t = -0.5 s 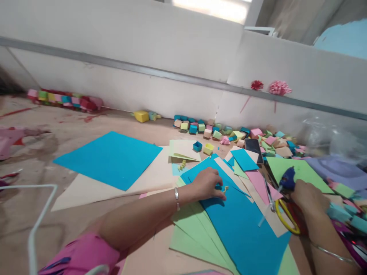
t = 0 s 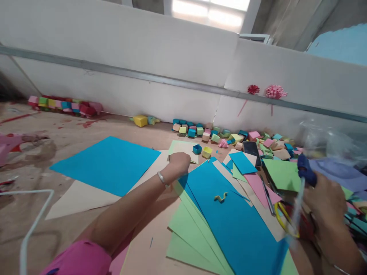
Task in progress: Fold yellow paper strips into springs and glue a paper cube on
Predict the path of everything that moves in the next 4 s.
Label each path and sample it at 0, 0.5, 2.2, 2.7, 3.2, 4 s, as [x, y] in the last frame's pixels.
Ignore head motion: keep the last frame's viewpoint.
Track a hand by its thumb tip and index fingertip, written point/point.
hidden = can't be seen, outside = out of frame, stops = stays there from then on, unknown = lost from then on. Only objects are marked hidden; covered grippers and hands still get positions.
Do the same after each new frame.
yellow paper spring: [195, 171] [213, 174] [217, 171] [219, 170] [215, 165] [209, 157]
yellow paper cube: [206, 153] [206, 153] [206, 153] [206, 153] [206, 153] [214, 156]
dark blue hot glue gun: hidden [274, 182] [247, 191] [254, 187] [296, 172] [298, 174]
left hand: [191, 166]/[188, 161] [219, 163]/[215, 169] [223, 175]/[222, 169] [223, 173]/[221, 168] [205, 142]/[199, 138] [205, 159]/[212, 159]

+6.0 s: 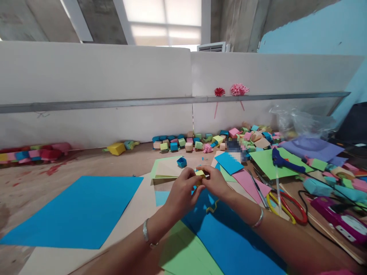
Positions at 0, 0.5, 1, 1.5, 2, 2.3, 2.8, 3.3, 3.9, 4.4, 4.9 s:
yellow paper spring: hidden hidden [197, 175] [194, 174] [198, 176] [197, 177] [196, 178] [197, 179] [201, 182] [202, 185] [200, 184]
left hand: [201, 184]/[204, 182] [192, 182]/[197, 185] [194, 175]/[195, 179] [193, 177]/[194, 179] [197, 178]/[199, 183] [196, 178]/[195, 179] [194, 178]/[194, 180] [191, 182]/[195, 185] [200, 184]/[201, 185] [190, 168]/[190, 165] [187, 169]/[191, 167]
right hand: [202, 180]/[195, 170] [204, 179]/[196, 167] [202, 177]/[197, 163] [202, 178]/[197, 165] [203, 177]/[200, 168] [203, 178]/[199, 165] [203, 180]/[197, 165] [206, 180]/[197, 173] [206, 178]/[201, 165] [205, 177]/[204, 168] [205, 178]/[205, 169]

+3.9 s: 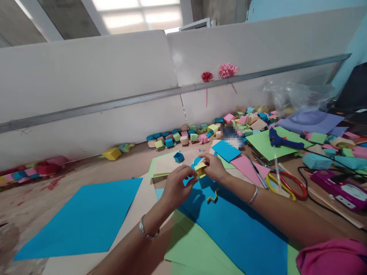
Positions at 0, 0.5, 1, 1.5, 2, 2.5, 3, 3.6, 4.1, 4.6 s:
yellow paper spring: [198, 174] [201, 177] [198, 177] [194, 176] [187, 171] [184, 168] [197, 174] [203, 178] stops
yellow paper cube: [200, 168] [202, 168] [201, 168] [196, 171] [194, 173] [194, 173] [196, 181] [201, 184] stops
dark blue hot glue gun: [278, 140] [278, 140] [278, 140] [278, 140] [278, 140] [276, 140] [273, 133] [229, 177] [231, 178] hidden
left hand: [196, 178]/[197, 178] [184, 163]/[184, 160] [181, 164]/[185, 162] [198, 179]/[198, 166] [197, 176]/[195, 170] [191, 173]/[195, 169] [197, 177]/[197, 179] [201, 179]/[200, 182] stops
right hand: [204, 169]/[198, 158] [202, 169]/[200, 160] [203, 169]/[202, 161] [200, 175]/[195, 168] [237, 136]/[230, 134] [280, 144]/[281, 140] [274, 142]/[269, 151] [236, 191]/[237, 195] [237, 191]/[237, 194] unknown

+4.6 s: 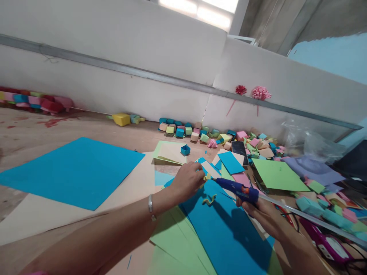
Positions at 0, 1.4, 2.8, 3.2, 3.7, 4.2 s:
yellow paper spring: [207, 177] [206, 158] [216, 160] hidden hidden hidden
yellow paper cube: [203, 183] [212, 170] [218, 161] hidden hidden hidden
blue paper cube: [185, 150] [186, 149] [209, 157] [211, 157] [211, 159] [213, 157]
left hand: [204, 179]/[202, 181] [191, 156]/[187, 145] [209, 164]/[213, 151] [211, 161]/[210, 151] [206, 168]/[212, 154] [219, 159]/[216, 151]

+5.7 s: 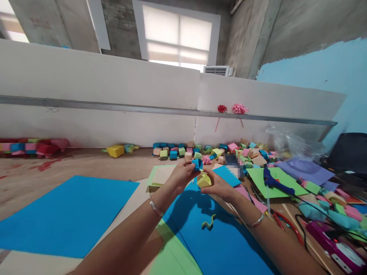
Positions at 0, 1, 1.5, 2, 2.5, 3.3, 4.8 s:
yellow paper cube: [204, 181] [210, 167] [209, 168] [209, 168] [210, 168] [205, 170] [199, 198]
blue paper cube: [198, 164] [202, 167] [201, 166] [202, 165] [206, 165] [206, 174] [199, 196]
left hand: [198, 165]/[197, 162] [205, 172]/[202, 161] [206, 169]/[203, 160] [204, 168]/[204, 160] [203, 164]/[204, 157] [209, 171]/[206, 168] [204, 206]/[200, 193]
right hand: [202, 190]/[201, 170] [209, 171]/[208, 163] [213, 167]/[207, 161] [212, 167]/[208, 159] [214, 165]/[209, 161] [209, 170]/[204, 166] [278, 177]/[275, 177]

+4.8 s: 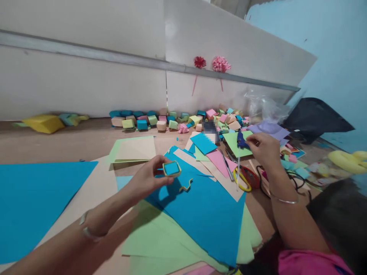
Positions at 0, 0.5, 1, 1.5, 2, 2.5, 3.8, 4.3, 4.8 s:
yellow paper cube: [171, 170] [170, 181] [172, 184] [179, 188] stops
blue paper cube: [171, 168] [170, 180] [173, 182] [180, 186] [181, 185] [181, 186] stops
dark blue hot glue gun: [242, 142] [241, 144] [230, 159] [208, 187] [205, 187] [201, 189] [209, 183] [206, 186] [203, 189]
left hand: [177, 177]/[172, 165] [170, 190]/[169, 173] [177, 197]/[167, 182] [184, 201]/[172, 187] [183, 199]/[172, 186] [183, 199]/[173, 186] [186, 202]/[176, 187] [179, 198]/[173, 188] [182, 200]/[174, 189]
right hand: [248, 140]/[246, 141] [246, 148]/[244, 144] unknown

